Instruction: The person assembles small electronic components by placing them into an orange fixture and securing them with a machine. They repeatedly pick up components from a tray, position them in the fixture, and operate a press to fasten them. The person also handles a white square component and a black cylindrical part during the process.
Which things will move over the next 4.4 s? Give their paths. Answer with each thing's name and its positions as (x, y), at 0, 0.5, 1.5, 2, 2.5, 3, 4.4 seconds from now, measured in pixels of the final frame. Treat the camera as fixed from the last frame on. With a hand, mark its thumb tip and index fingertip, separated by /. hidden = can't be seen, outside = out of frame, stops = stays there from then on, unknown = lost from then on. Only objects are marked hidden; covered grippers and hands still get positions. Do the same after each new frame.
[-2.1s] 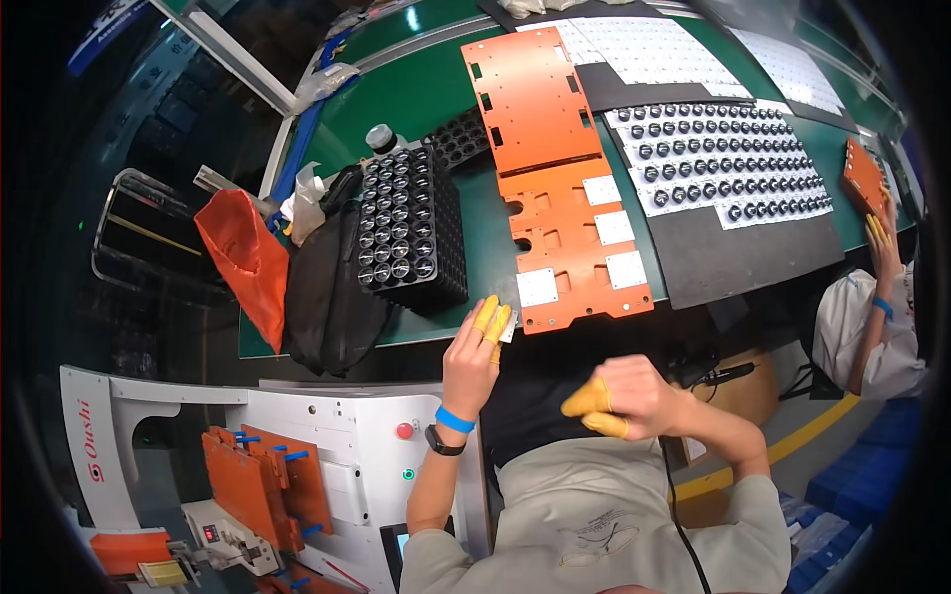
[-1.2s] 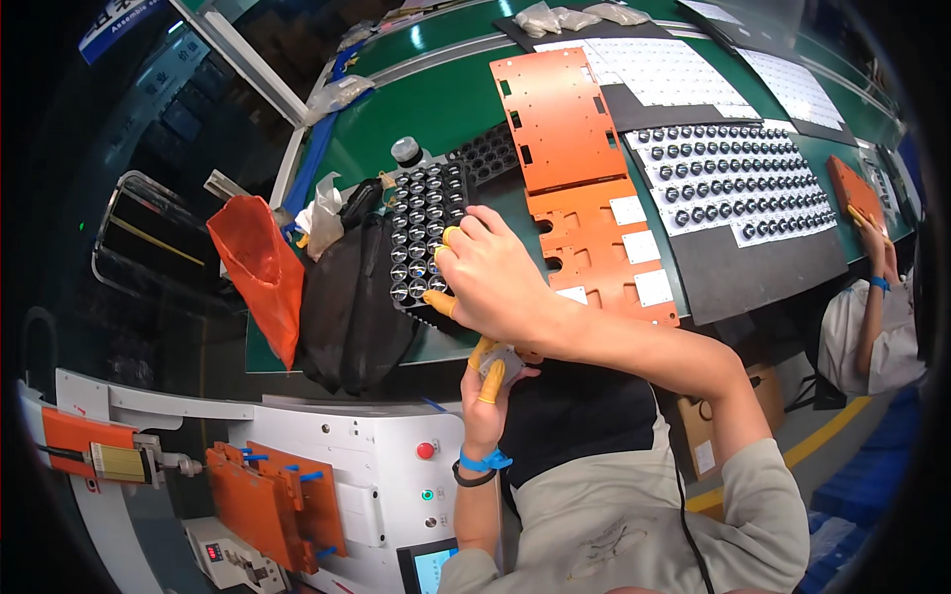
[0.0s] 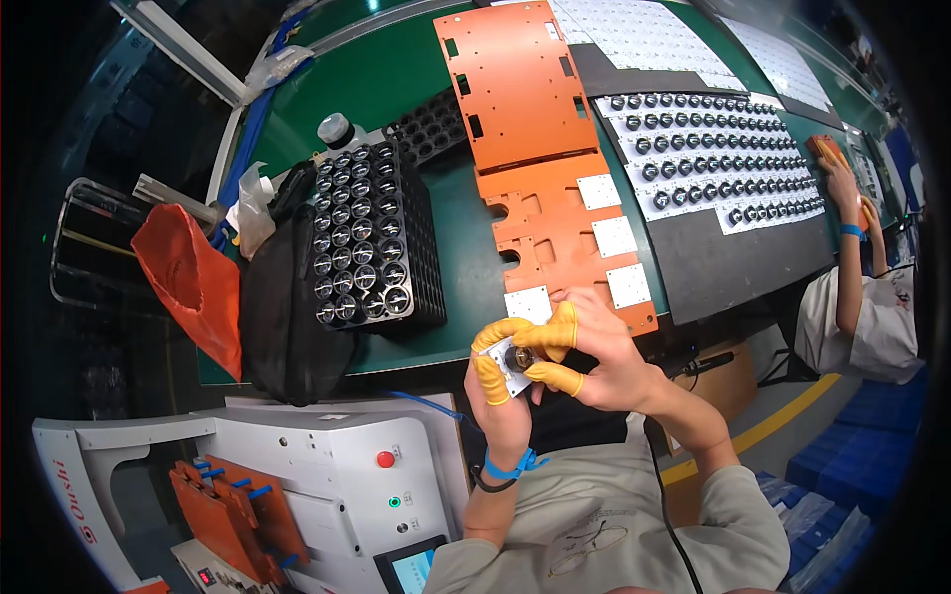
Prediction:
white square plate: (510, 365) (521, 375) (586, 351) (516, 265) (505, 257) (512, 258) (517, 258)
white square plate: hidden hidden (529, 367) (479, 298) (473, 272) (481, 273) (467, 412)
black cylindrical lens: (520, 358) (528, 364) (564, 337) hidden hidden hidden hidden
left hand: (468, 359)/(516, 324) (487, 367)/(520, 330) (564, 360)/(552, 321) (500, 274)/(488, 278) (489, 263)/(470, 284) (500, 259)/(480, 279) (448, 448)/(442, 369)
right hand: (535, 367)/(525, 342) (539, 382)/(530, 348) (560, 365)/(574, 316) (621, 345)/(608, 287) (625, 361)/(615, 312) (558, 416)/(544, 370) (515, 415)/(492, 388)

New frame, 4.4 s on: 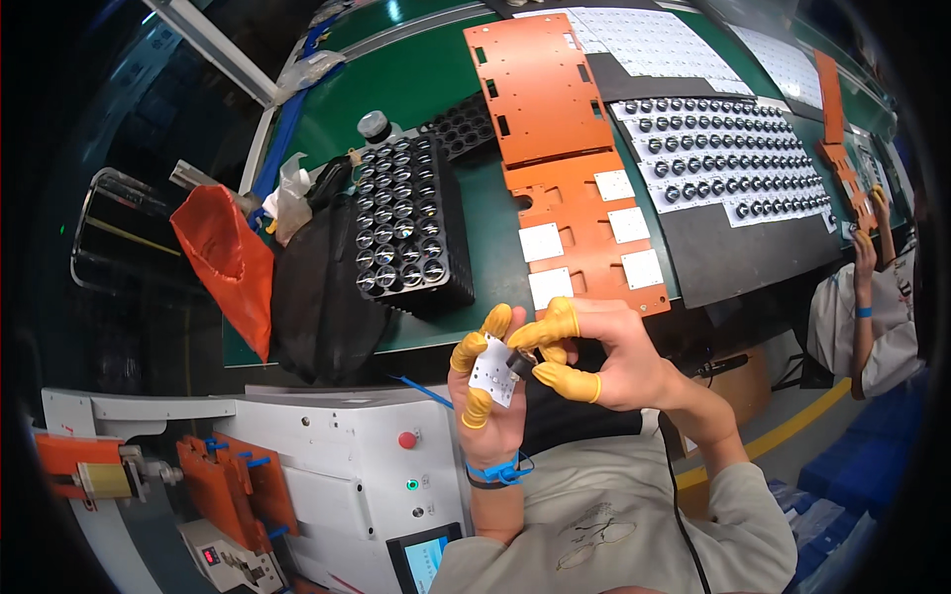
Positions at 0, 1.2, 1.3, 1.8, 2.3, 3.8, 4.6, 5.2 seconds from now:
orange hinged fixture: (562, 174) (562, 174) (562, 174) (562, 174) (562, 174) (566, 174) (560, 169) (584, 237)
white square plate: (496, 370) (529, 341) (540, 346) (605, 342) (566, 238) (528, 202) (528, 202) hidden
black cylindrical lens: (522, 361) (530, 343) (541, 344) (594, 333) hidden hidden hidden hidden
left hand: (477, 404)/(473, 333) (501, 346)/(519, 309) (499, 343)/(539, 310) (605, 349)/(581, 312) (553, 239)/(536, 239) (535, 246)/(510, 230) (556, 268)/(539, 244) (548, 352)/(516, 336)
right hand: (540, 376)/(520, 346) (553, 381)/(549, 334) (551, 368)/(556, 327) (604, 343)/(603, 307) (623, 305)/(623, 267) (555, 94)/(549, 92) (581, 56)/(582, 59) (638, 333)/(636, 257)

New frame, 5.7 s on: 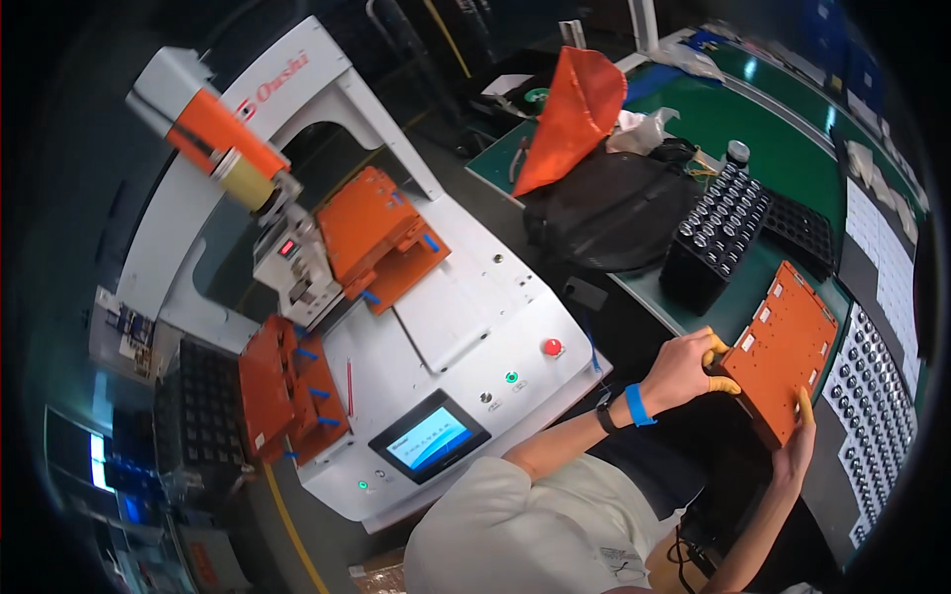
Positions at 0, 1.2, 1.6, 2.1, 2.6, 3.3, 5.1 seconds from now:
orange hinged fixture: (782, 353) (398, 342) (352, 362) (276, 390) (269, 392) (273, 382) (272, 376)
orange hinged fixture with white label: (269, 386) (271, 387) (246, 385) (206, 498) (213, 501) (225, 482) (528, 431)
left hand: (733, 389)/(721, 353) (278, 426)/(306, 431) (222, 398)/(225, 388) (249, 564)/(232, 547) (264, 566)/(247, 557) (266, 558)/(249, 543) (350, 506)/(352, 468)
right hand: (803, 393)/(794, 380) (495, 400)/(481, 334) (402, 373)/(400, 342) (290, 374)/(292, 376) (274, 382)/(275, 384) (280, 366)/(283, 373) (350, 504)/(353, 499)

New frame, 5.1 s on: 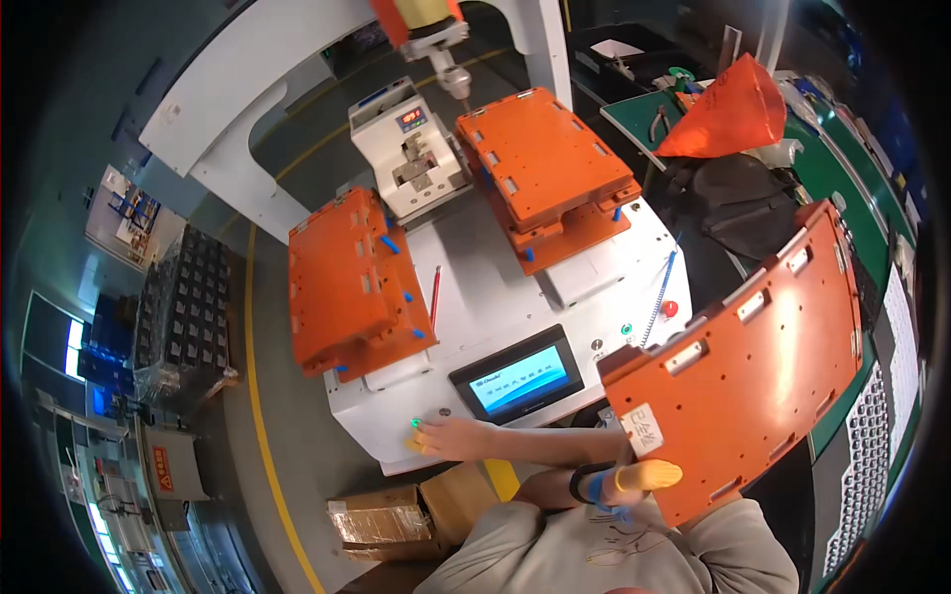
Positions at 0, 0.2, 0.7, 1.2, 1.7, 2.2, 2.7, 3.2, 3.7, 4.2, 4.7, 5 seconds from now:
orange hinged fixture with white label: (750, 371) (773, 378) (810, 364) (817, 383) (828, 380) (832, 365) (832, 365) (861, 347) (842, 338) (850, 337) stops
white square plate with black lens: hidden hidden hidden hidden hidden hidden hidden (868, 373) (868, 373) (861, 370) (865, 371) (862, 397)
left hand: (454, 458)/(460, 407) (544, 406)/(576, 356) (752, 356)/(773, 355) (787, 390)/(788, 387) (784, 379)/(780, 353) (782, 390)/(791, 356) (780, 390)/(791, 359) (783, 389)/(792, 358) (786, 383)/(793, 353) stops
right hand: (413, 450)/(411, 442) (576, 412)/(556, 415) (772, 442)/(742, 426) (784, 445)/(790, 424) (817, 447)/(808, 425) (793, 419)/(835, 407) (806, 416)/(823, 392) (901, 356)/(904, 354) (888, 321)/(886, 329) (844, 375)/(846, 377) (856, 361)/(856, 371) (847, 396)/(853, 405)

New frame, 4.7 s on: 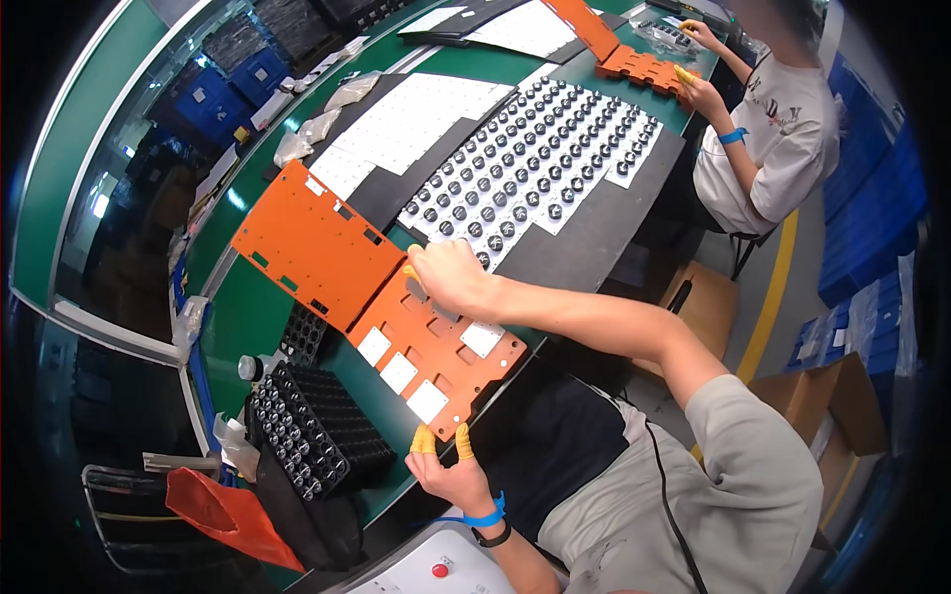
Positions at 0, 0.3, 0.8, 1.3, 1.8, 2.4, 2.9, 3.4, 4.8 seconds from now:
white square plate with black lens: (418, 290) (452, 281) (511, 267) (568, 253) (541, 232) (519, 228) (519, 228) hidden hidden
white square plate with black lens: (446, 307) (450, 311) (511, 275) (537, 279) (537, 279) (537, 280) (531, 246) (519, 247) (519, 247)
white square plate with black lens: (483, 336) (483, 336) (483, 336) (483, 336) (483, 336) (483, 336) (483, 336) (480, 336) (521, 274)
white square plate with black lens: (428, 401) (428, 401) (428, 401) (428, 401) (428, 401) (428, 401) (428, 401) (431, 401) (442, 369)
left hand: (464, 424)/(429, 425) (464, 426)/(431, 427) (469, 426)/(432, 428) (465, 429)/(432, 428) (467, 429)/(433, 428) (469, 430)/(435, 429) (470, 433)/(437, 429) (432, 416)/(428, 427) (438, 380)/(440, 397)
right hand: (413, 275)/(424, 266) (458, 301)/(467, 281) (529, 275)/(541, 267) (575, 264)/(580, 239) (551, 238)/(551, 221) (545, 284)/(549, 263) (545, 248)/(538, 232) (499, 328)/(515, 313) (540, 281)/(531, 263)

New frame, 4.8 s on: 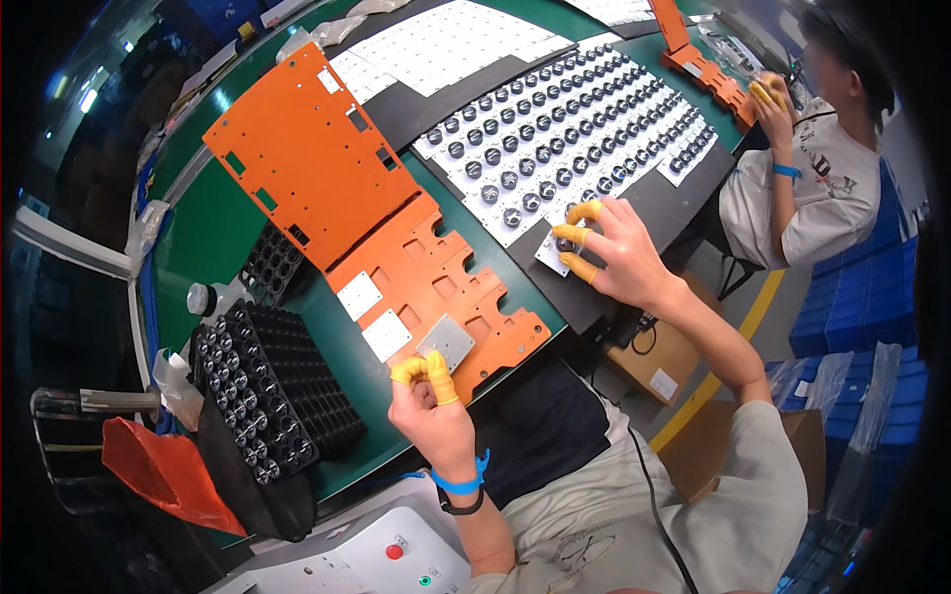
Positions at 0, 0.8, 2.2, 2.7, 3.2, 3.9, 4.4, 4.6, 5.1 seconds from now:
white square plate with black lens: (560, 248) (552, 231) (559, 227) stops
white square plate with black lens: (446, 343) (448, 344) (537, 242) stops
white square plate with black lens: (386, 336) (386, 336) (386, 336) (386, 336) (386, 336) (387, 331) (519, 395) (555, 393) (499, 390)
white square plate with black lens: (360, 296) (360, 296) (360, 296) (360, 296) (360, 296) (353, 294) (494, 333) (516, 341) (625, 218)
left hand: (435, 352)/(433, 372) (433, 352)/(436, 367) (396, 367)/(401, 371) (363, 347)/(351, 344) (347, 315)/(339, 315) (335, 304)/(331, 310) (458, 322)/(468, 309) (506, 331)/(512, 310) (454, 328)/(466, 303)
right hand: (570, 259)/(568, 237) (559, 239)/(555, 216) (535, 249)/(543, 228) (542, 251)/(543, 218) (510, 363)/(504, 332) (491, 368)/(484, 327) (518, 344)/(510, 301) (524, 348)/(525, 310) (630, 227)/(634, 201)

